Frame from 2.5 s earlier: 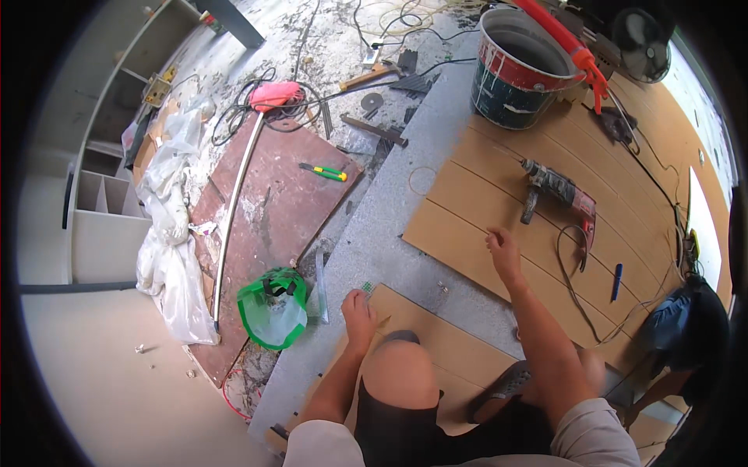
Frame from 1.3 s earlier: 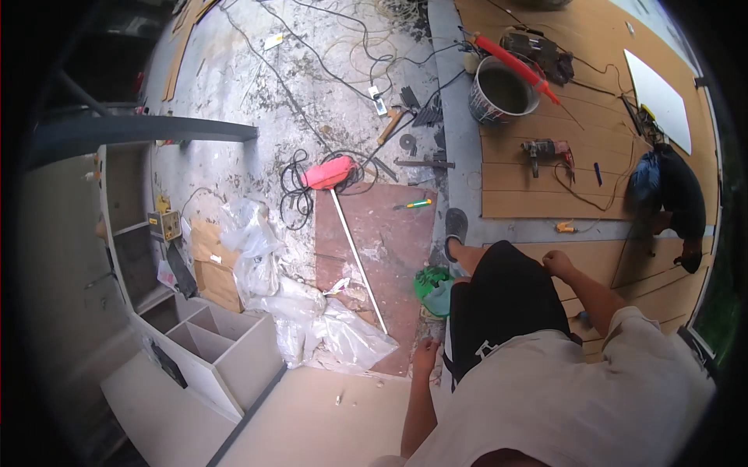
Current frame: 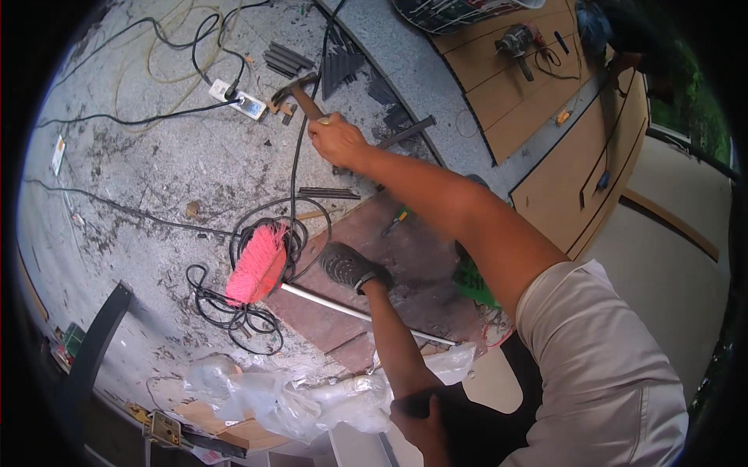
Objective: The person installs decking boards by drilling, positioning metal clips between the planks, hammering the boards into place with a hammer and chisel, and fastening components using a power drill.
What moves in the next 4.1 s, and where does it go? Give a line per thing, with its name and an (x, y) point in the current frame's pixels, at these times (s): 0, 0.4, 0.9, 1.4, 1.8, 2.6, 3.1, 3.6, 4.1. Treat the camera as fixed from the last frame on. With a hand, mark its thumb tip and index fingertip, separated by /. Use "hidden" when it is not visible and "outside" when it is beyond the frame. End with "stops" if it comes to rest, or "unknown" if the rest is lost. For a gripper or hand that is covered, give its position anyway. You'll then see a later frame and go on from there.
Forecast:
claw hammer with wooden handle: (306, 103) (454, 220) (621, 353) (649, 281) (643, 202) (537, 150) (538, 154) (539, 149) (522, 146)
left hand: (436, 397)/(401, 400) (447, 375)/(414, 382) (549, 374)/(555, 369) (630, 323)/(619, 313) (696, 385)/(695, 391) unknown
right hand: (315, 139)/(313, 137) (479, 266)/(458, 260) (624, 348)/(606, 343) (636, 294)/(628, 273) (640, 214)/(641, 210) (543, 157)/(542, 151) (545, 162)/(545, 156) (544, 158)/(544, 154) (529, 154)/(526, 148)

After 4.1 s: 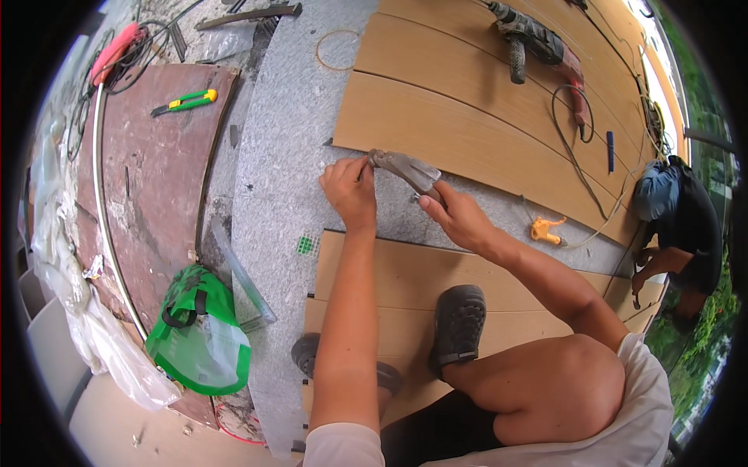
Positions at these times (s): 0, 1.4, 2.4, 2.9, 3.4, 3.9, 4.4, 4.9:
claw hammer with wooden handle: (423, 187) (429, 213) (439, 224) (432, 226) (435, 232) stops
metal L-shaped try square: (244, 278) (244, 278) (231, 251) (235, 205) (251, 204) (284, 167) (282, 170) (293, 144)
left hand: (367, 165)/(366, 160) (359, 180)/(352, 166) (224, 245)/(218, 237) (203, 226)/(203, 209) (233, 204)/(225, 192) (278, 162)/(278, 153) (303, 168)/(305, 158) (318, 154)/(320, 150)
right hand: (421, 201)/(431, 200) (430, 224)/(440, 223) (436, 236)/(444, 235) (431, 240)/(438, 238) (436, 248)/(437, 239) stops

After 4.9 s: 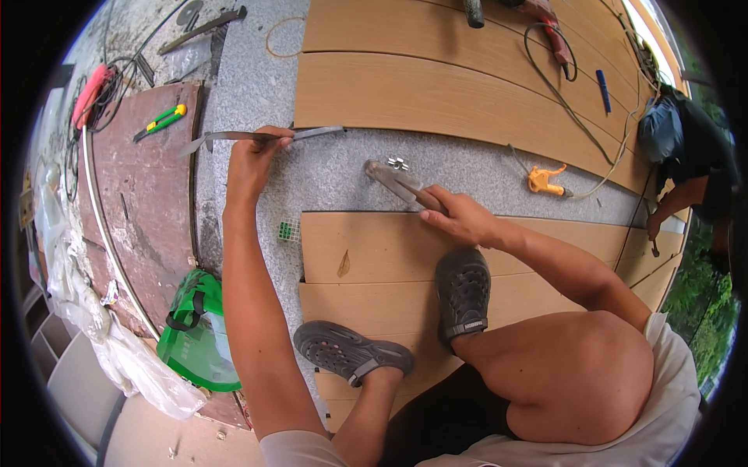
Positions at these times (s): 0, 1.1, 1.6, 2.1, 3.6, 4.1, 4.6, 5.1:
claw hammer with wooden handle: (423, 197) (387, 151) (398, 145) (393, 150) (421, 149) (422, 179) (421, 211) (391, 129)
metal L-shaped try square: (259, 137) (264, 128) (268, 121) (263, 124) (261, 150) (255, 149) (252, 149) (258, 117)
right hand: (423, 215)/(423, 201) (396, 167)/(406, 162) (396, 162)/(407, 161) (395, 169)/(405, 165) (426, 170)/(434, 173) (427, 196)/(433, 193) (426, 223)/(429, 213) (394, 144)/(406, 150)

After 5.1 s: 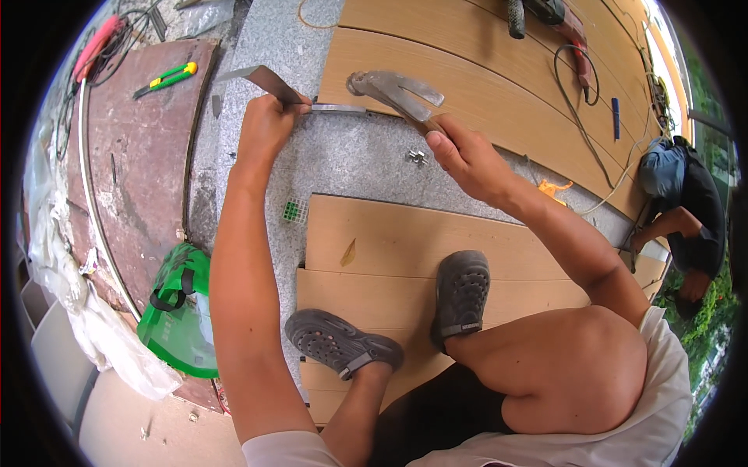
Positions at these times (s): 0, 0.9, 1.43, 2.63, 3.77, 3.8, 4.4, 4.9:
claw hammer with wooden handle: (421, 120) (411, 128) (408, 134) (498, 206) (502, 202) (509, 207) stops
metal L-shaped try square: (276, 85) (278, 84) (281, 95) (196, 223) (231, 221) stops
green and yellow utility knife: (168, 78) (168, 78) (168, 78) (168, 78) (175, 111) (186, 111) (396, 172) (390, 149)
left hand: (298, 108)/(302, 103) (297, 107)/(301, 102) (303, 111)/(307, 105) (245, 227)/(239, 226) (184, 105)/(181, 109) (201, 113)/(197, 115) (411, 236)/(408, 219) (430, 187)/(436, 164)
right hand: (425, 136)/(431, 143) (421, 143)/(427, 147) (422, 153)/(430, 154) (504, 228)/(512, 210) (497, 212)/(499, 199) (488, 211)/(490, 198) (395, 187)/(398, 199) (396, 191)/(392, 185)

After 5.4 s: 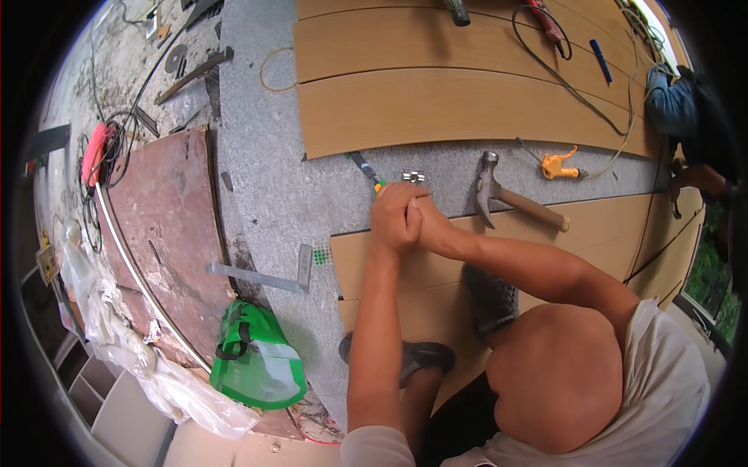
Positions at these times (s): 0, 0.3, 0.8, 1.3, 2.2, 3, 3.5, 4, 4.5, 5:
claw hammer with wooden handle: (515, 201) (515, 201) (515, 201) (515, 201) (515, 201) (515, 201) (515, 201) (516, 202) (507, 198) (420, 188)
green and yellow utility knife: (378, 184) (343, 236) (379, 207) (302, 250) (281, 265) stops
small metal decking clip: (413, 176) (413, 176) (413, 176) (413, 176) (345, 157) stops
left hand: (417, 201)/(424, 192) (387, 234)/(389, 221) (431, 234)/(425, 213) (287, 246)/(284, 248) (319, 207)/(313, 202) (339, 161)/(335, 159) (339, 160)/(335, 159) (335, 165)/(331, 161) (315, 159)/(303, 154) (320, 157)/(308, 153)
right hand: (391, 213)/(390, 210) (373, 250)/(373, 248) (406, 232)/(401, 215) (412, 214)/(415, 197) (363, 163)/(367, 161) (365, 158)/(371, 160) (360, 160)/(369, 158) (495, 198)/(499, 179) (493, 206)/(495, 189) (397, 202)/(413, 183)

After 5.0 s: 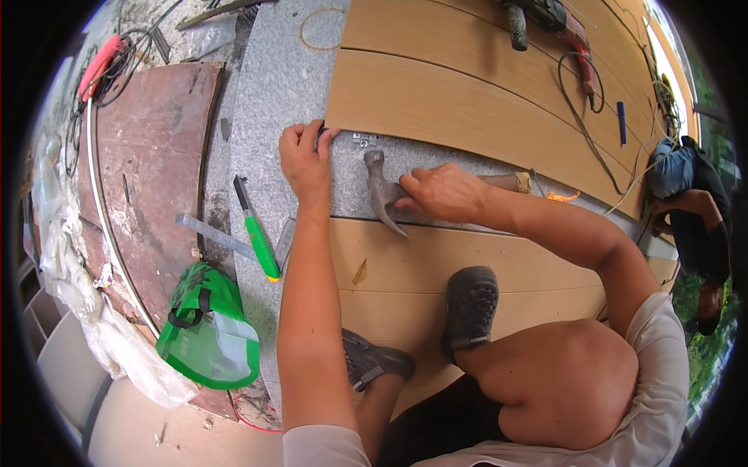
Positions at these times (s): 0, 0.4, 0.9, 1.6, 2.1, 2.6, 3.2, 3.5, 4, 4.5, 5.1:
claw hammer with wooden handle: (430, 191) (431, 180) (443, 199) (438, 199) (425, 192) (431, 184) (431, 185) (428, 189) (414, 190) (409, 191) (404, 193)
left hand: (332, 132)/(320, 124) (334, 131)/(320, 122) (348, 146)/(339, 143) (354, 143)/(347, 144) (354, 143)/(347, 142) (357, 141)/(349, 141) (355, 143)/(347, 142) (343, 136)/(334, 137) (332, 127)/(321, 127) (325, 115)/(310, 134) (319, 116)/(321, 134)
right hand: (401, 200)/(419, 184) (396, 197)/(415, 181) (414, 209)/(431, 194) (413, 211)/(429, 195) (398, 206)/(412, 188) (401, 200)/(417, 182) (403, 202)/(417, 183) (399, 206)/(416, 186) (378, 200)/(394, 184) (377, 203)/(393, 187) (369, 204)/(386, 189)

